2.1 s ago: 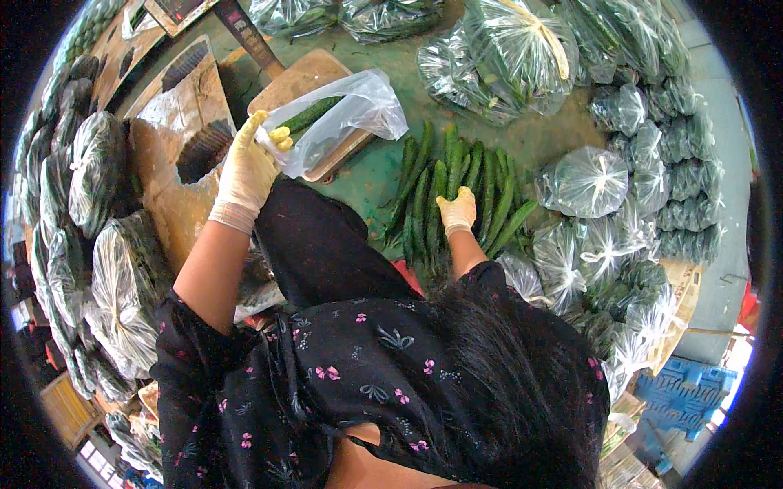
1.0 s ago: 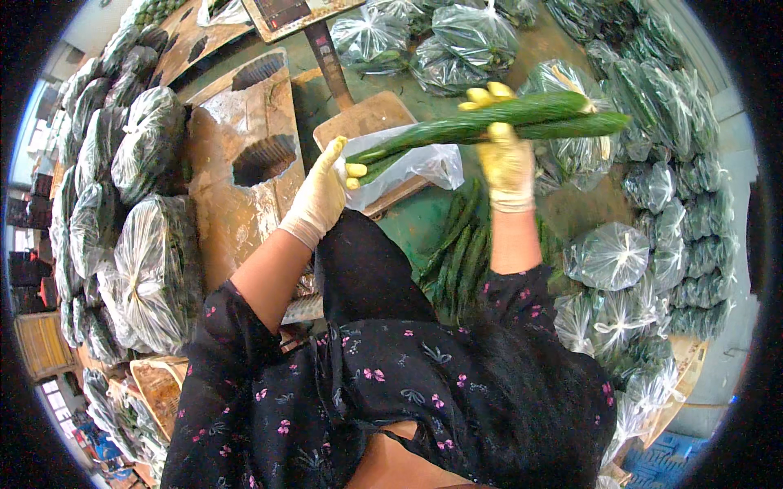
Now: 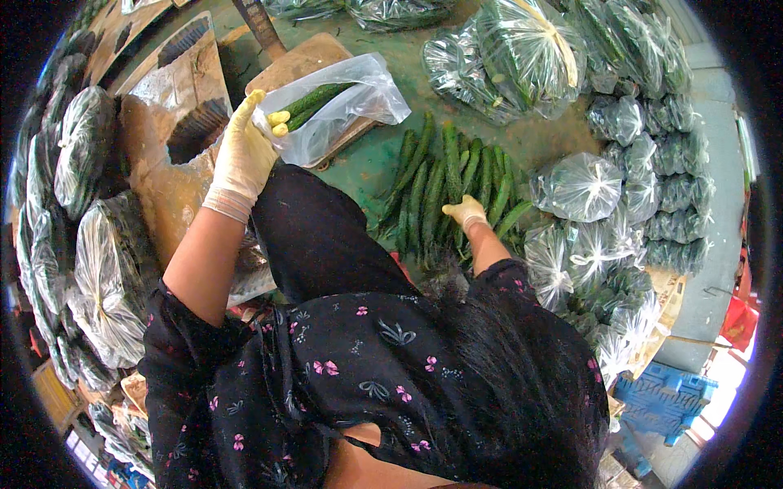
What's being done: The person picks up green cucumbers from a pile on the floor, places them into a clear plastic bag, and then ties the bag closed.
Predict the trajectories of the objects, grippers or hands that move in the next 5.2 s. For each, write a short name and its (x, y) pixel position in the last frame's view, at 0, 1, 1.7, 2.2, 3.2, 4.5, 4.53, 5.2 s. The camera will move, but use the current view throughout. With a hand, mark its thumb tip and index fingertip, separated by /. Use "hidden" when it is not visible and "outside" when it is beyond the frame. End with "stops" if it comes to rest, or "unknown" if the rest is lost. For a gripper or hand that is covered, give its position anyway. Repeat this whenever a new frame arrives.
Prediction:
clear plastic bag: (333, 110) (335, 107) (338, 111) (335, 109) (346, 112) (336, 90) (338, 96) (352, 102)
pair of green cucumbers: (453, 171) (453, 171) (449, 195) (444, 199) (380, 138) (337, 81) (339, 87) (345, 98)
left hand: (255, 97)/(267, 95) (251, 100)/(265, 95) (245, 99)/(263, 97) (253, 98)/(266, 96) (280, 99)/(292, 87) (221, 74)/(251, 74) (227, 78)/(256, 79) (252, 99)/(267, 98)
right hand: (446, 209)/(465, 196) (440, 207)/(443, 211) (399, 240)/(438, 234) (428, 236)/(433, 232) (404, 156)/(395, 170) (409, 22)/(401, 22) (412, 34)/(405, 34) (395, 168)/(431, 163)

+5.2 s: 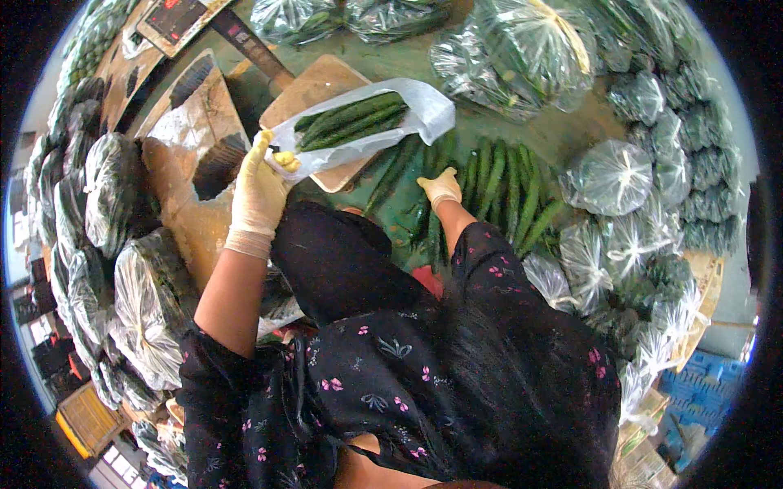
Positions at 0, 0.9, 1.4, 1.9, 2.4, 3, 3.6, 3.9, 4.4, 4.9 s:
clear plastic bag: (361, 126) (365, 123) (361, 128) (345, 129) (349, 130) (347, 129) (348, 129) (353, 130) (351, 127) (334, 126)
pair of green cucumbers: (440, 165) (461, 193) (528, 74) (350, 122) (340, 135) (340, 135) (340, 135) (340, 135) hidden hidden
pair of green cucumbers: hidden hidden hidden hidden (434, 201) (437, 204) (419, 194) (431, 193) (453, 73) (337, 106)
left hand: (260, 139)/(276, 134) (268, 131)/(285, 127) (276, 133)/(291, 122) (224, 135)/(249, 131) (259, 135)/(277, 131) (249, 158)/(265, 155) (247, 163)/(265, 157) (266, 169)/(280, 163) (282, 139)/(283, 114) (234, 126)/(267, 118)
right hand: (420, 181)/(457, 172) (443, 222)/(458, 216) (502, 100)/(493, 37) (395, 92)/(390, 75) (443, 190)/(449, 186) (439, 181)/(445, 174) (416, 198)/(431, 192) (427, 190)/(428, 188) (428, 92)/(428, 53) (390, 89)/(376, 72)

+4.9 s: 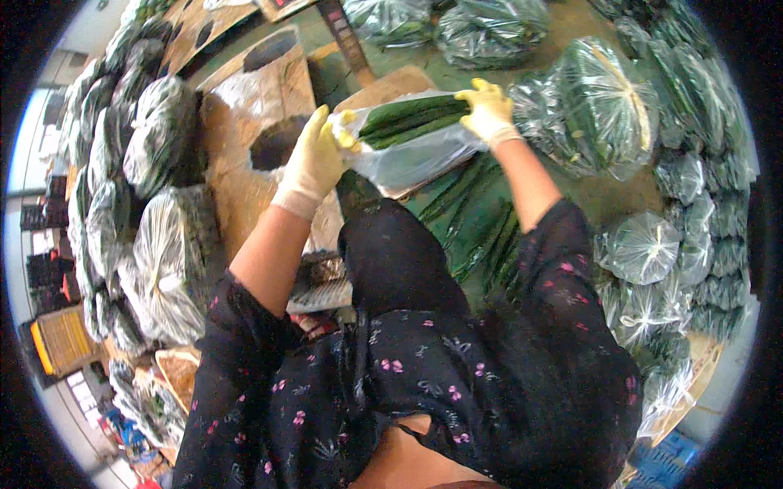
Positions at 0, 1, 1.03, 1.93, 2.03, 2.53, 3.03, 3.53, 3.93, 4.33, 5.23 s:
pair of green cucumbers: hidden hidden hidden (563, 265) (563, 265) (557, 247) (564, 237) (606, 132) (466, 70) (411, 127) (416, 116)
left hand: (325, 110)/(358, 111) (313, 118)/(346, 119) (318, 114)/(348, 117) (292, 135)/(318, 138) (289, 136)/(314, 141) (291, 134)/(314, 141) (288, 128)/(315, 132) (343, 111)/(347, 116) (358, 114)/(359, 110) (350, 121)/(358, 114) (363, 122)/(364, 124)
right hand: (470, 117)/(460, 97) (425, 169)/(425, 166) (414, 168)/(416, 166) (535, 272)/(564, 280) (539, 268)/(564, 283) (543, 259)/(560, 267) (557, 239)/(560, 226) (599, 148)/(600, 94) (438, 99)/(442, 61) (450, 137)/(434, 122) (459, 125)/(457, 100)

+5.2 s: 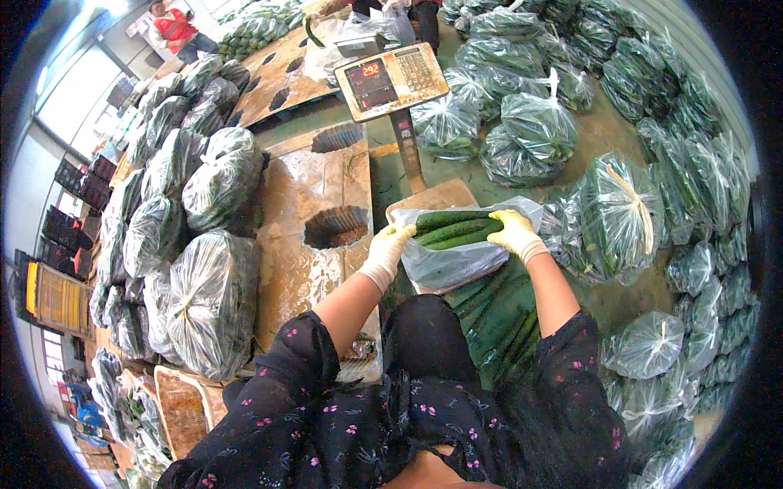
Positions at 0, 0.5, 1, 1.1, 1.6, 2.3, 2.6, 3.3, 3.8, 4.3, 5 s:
clear plastic bag: (462, 242) (459, 246) (453, 238) (463, 242) (467, 239) (465, 245) (471, 243) (464, 244) (473, 239) (402, 257) (160, 423)
pair of green cucumbers: (456, 227) (461, 227) (461, 227) (461, 227) (461, 227) (461, 227) (461, 227) (461, 227) (470, 224) (392, 244) (318, 331)
green cucumber: hidden hidden hidden (543, 342) (554, 343) (539, 324) (565, 290) (455, 242) (464, 244) hidden hidden
left hand: (414, 226)/(413, 228) (418, 225)/(415, 230) (388, 226)/(388, 237) (403, 227)/(400, 232) (404, 223)/(409, 226) (421, 239)/(423, 239) (417, 233)/(421, 229) (412, 224)/(421, 223) (426, 242)/(426, 247) (318, 225)/(337, 234) (44, 346)/(59, 339)
right hand: (491, 239)/(492, 216) (497, 225)/(501, 196) (527, 241)/(537, 223) (549, 289)/(554, 277) (534, 365)/(541, 376) (525, 338)/(531, 334) (553, 302)/(571, 273) (482, 247)/(478, 230) (518, 202)/(521, 179) (475, 159)/(472, 138) (250, 329)/(214, 289)

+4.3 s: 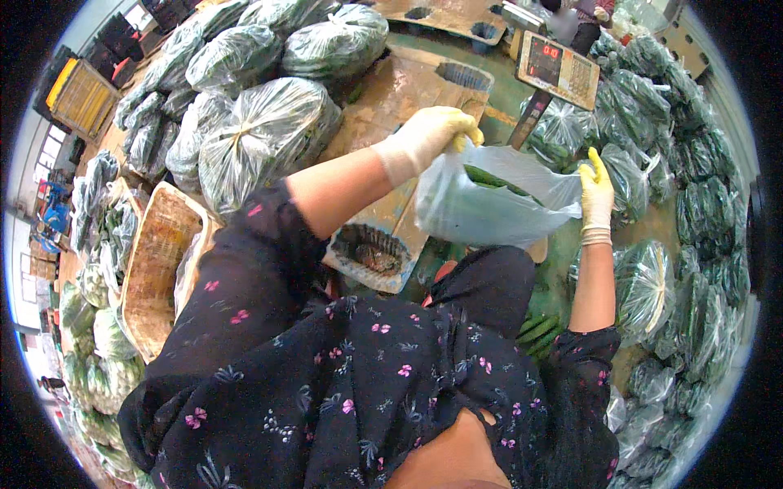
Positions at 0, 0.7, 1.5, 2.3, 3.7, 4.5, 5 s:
clear plastic bag: (492, 198) (237, 203) (232, 307) (291, 478) (482, 324) (480, 323) (474, 329)
pair of green cucumbers: (495, 182) (427, 210) (244, 286) (311, 437) hidden hidden hidden
left hand: (475, 125)/(480, 143) (98, 37)/(137, 34) (46, 237)/(83, 226) unknown
right hand: (586, 166)/(591, 150) (466, 156)/(432, 101) (431, 263)/(404, 230) unknown

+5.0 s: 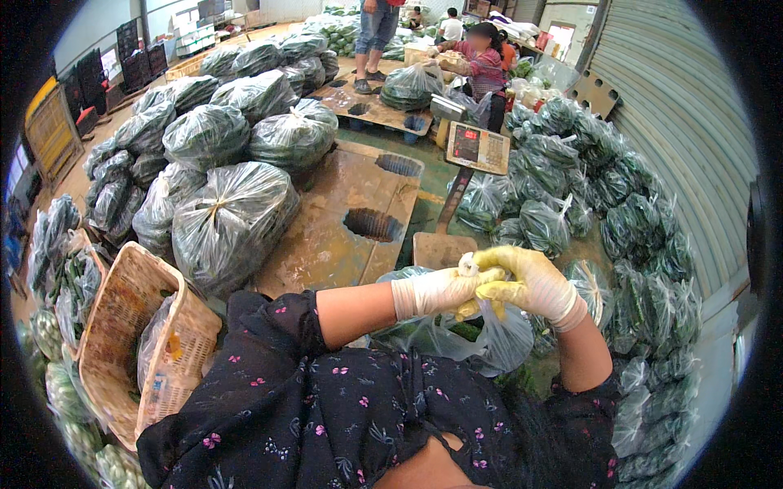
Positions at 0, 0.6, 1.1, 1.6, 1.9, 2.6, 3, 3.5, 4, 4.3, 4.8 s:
clear plastic bag: (453, 330) (452, 327) (452, 330) (454, 320) (448, 322) (441, 321) (447, 317) (447, 332) (456, 330) (486, 327) (527, 359)
left hand: (502, 288)/(511, 299) (499, 295)/(492, 308) (485, 292)/(481, 287) (433, 328)/(414, 315) (472, 284)/(472, 302) (491, 314)/(505, 309) (479, 312)/(484, 310) (478, 303)/(477, 298) (436, 320)/(427, 316) (463, 324)/(449, 327) (492, 279)/(470, 295)
right hand: (490, 284)/(487, 265) (529, 283)/(522, 260) (480, 249)/(471, 235) (492, 291)/(492, 285) (492, 311)/(497, 291) (489, 319)/(497, 290) (484, 325)/(489, 317) (487, 275)/(472, 271) (468, 292)/(473, 288) (441, 330)/(452, 318) (550, 359)/(545, 353)

